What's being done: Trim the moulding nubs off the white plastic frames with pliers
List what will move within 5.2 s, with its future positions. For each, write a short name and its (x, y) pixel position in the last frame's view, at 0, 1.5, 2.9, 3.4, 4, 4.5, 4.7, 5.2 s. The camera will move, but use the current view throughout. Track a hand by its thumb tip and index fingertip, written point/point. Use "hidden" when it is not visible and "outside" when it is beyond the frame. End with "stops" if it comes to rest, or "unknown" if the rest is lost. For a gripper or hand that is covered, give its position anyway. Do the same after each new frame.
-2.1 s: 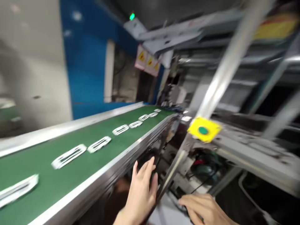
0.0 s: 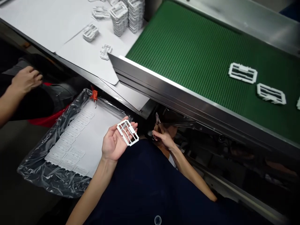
white plastic frame: (127, 133) (161, 152) (170, 160) (168, 160) (166, 153) (166, 157) (165, 157) (165, 152)
cutting pliers with beige handles: (158, 125) (166, 143) (177, 154) (176, 153) (169, 139) (166, 146) (165, 147) (179, 145)
left hand: (119, 125)/(128, 117) (162, 141)/(160, 144) (168, 148)/(163, 152) (167, 146)/(165, 149) (165, 140)/(172, 147) (168, 142)/(174, 150) (168, 143)/(174, 151) (165, 139)/(174, 145)
right hand: (152, 129)/(154, 130) (161, 154)/(162, 146) (186, 161)/(183, 152) (186, 155)/(187, 156) (177, 146)/(174, 145) (176, 149)/(175, 149) (173, 149)/(174, 148) (183, 150)/(181, 145)

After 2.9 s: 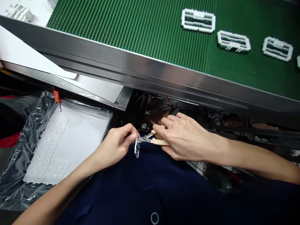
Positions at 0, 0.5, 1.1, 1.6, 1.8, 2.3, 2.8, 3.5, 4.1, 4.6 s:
white plastic frame: (137, 147) (137, 148) (138, 141) (139, 145) (138, 146) (136, 140) (135, 140) (131, 132) (119, 125) (100, 141)
white plastic frame: (198, 21) (198, 21) (198, 21) (198, 21) (198, 21) (198, 21) (198, 21) (198, 21) (198, 21) (183, 14)
cutting pliers with beige handles: (151, 138) (152, 137) (143, 125) (140, 133) (141, 135) (158, 129) (158, 132) (161, 120) hidden outside
left hand: (138, 134)/(135, 140) (138, 132)/(138, 136) (139, 126)/(149, 132) (143, 129)/(151, 135) (144, 129)/(152, 136) (139, 126)/(150, 130) (137, 125)/(149, 129) (131, 118)/(144, 118) (114, 112)/(128, 109) (102, 116)/(103, 119)
right hand: (161, 143)/(158, 134) (161, 137)/(164, 137) (153, 129)/(149, 130) (152, 133)/(152, 134) (150, 134)/(152, 133) (162, 133)/(160, 128) (162, 136)/(161, 130) (161, 127)/(164, 126) unknown

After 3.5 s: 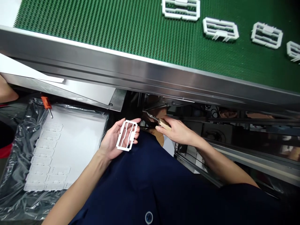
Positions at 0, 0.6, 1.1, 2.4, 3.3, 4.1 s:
white plastic frame: (127, 136) (113, 130) (94, 149) (102, 143) (106, 144) (107, 143)
white plastic frame: (181, 8) (181, 8) (171, 10) (135, 137) stops
cutting pliers with beige handles: (157, 120) hidden outside (153, 107) (151, 111) (147, 113)
left hand: (126, 121)/(140, 120) (106, 116)/(121, 112) (94, 122)/(94, 126) (123, 133)/(122, 129) (126, 135)/(124, 129) (126, 134)/(125, 130)

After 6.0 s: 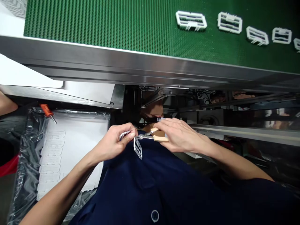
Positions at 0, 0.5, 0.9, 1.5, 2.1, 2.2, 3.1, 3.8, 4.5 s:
white plastic frame: (125, 134) (128, 133) (129, 133) (131, 133) (132, 138) (132, 138) (128, 137) (120, 137) (116, 145)
white plastic frame: (138, 148) (140, 148) (140, 148) (141, 147) (134, 137) (134, 138) (129, 136) (121, 137) (117, 144)
white plastic frame: (191, 21) (191, 21) (191, 21) (191, 21) (191, 21) (191, 21) (191, 21) (184, 12) (135, 127)
cutting pliers with beige handles: (151, 135) (153, 135) (154, 134) (157, 127) (155, 124) (154, 125) (161, 115) outside (168, 107)
left hand: (137, 133)/(134, 139) (139, 133)/(136, 139) (141, 133)/(137, 138) (143, 135)/(143, 134) (131, 117)/(144, 124) (130, 118)/(144, 124) (135, 116)/(140, 119) (128, 118)/(131, 118) (134, 128)/(132, 127)
right hand: (159, 139)/(155, 130) (163, 139)/(161, 131) (167, 137)/(164, 132) (170, 130)/(172, 132) (161, 129)/(159, 122) (160, 129)/(159, 122) (164, 121)/(169, 120) (186, 24)/(195, 3) (151, 122)/(154, 115)

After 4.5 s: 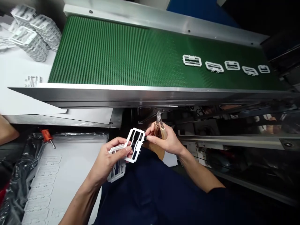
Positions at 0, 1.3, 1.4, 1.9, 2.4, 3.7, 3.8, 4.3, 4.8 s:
white plastic frame: (117, 165) (116, 147) (115, 149) (115, 152) (124, 143) (126, 160) (126, 161) (132, 157) (126, 163)
white plastic frame: (118, 164) (117, 148) (116, 149) (116, 152) (124, 143) (127, 161) (127, 161) (133, 158) (127, 163)
white plastic frame: (134, 145) (139, 150) (139, 150) (140, 152) (138, 159) (144, 176) (145, 176) (142, 169) (138, 166)
cutting pliers with beige handles: (161, 125) (145, 127) (145, 127) (145, 128) (146, 135) (155, 156) (155, 155) (161, 142) (152, 133)
left hand: (133, 147)/(131, 145) (133, 140)/(132, 141) (133, 140)/(132, 141) (134, 141)/(132, 143) (137, 147)/(133, 148) (145, 157)/(137, 163) (145, 157)/(138, 164) (146, 161)/(144, 154) (140, 156)/(141, 145)
right hand: (147, 139)/(150, 132) (141, 145)/(143, 139) (140, 145)/(143, 139) (141, 145)/(143, 140) (140, 151)/(141, 146) (168, 154)/(165, 150) (169, 153)/(167, 151) (165, 148)/(173, 147) (150, 144)/(152, 143)

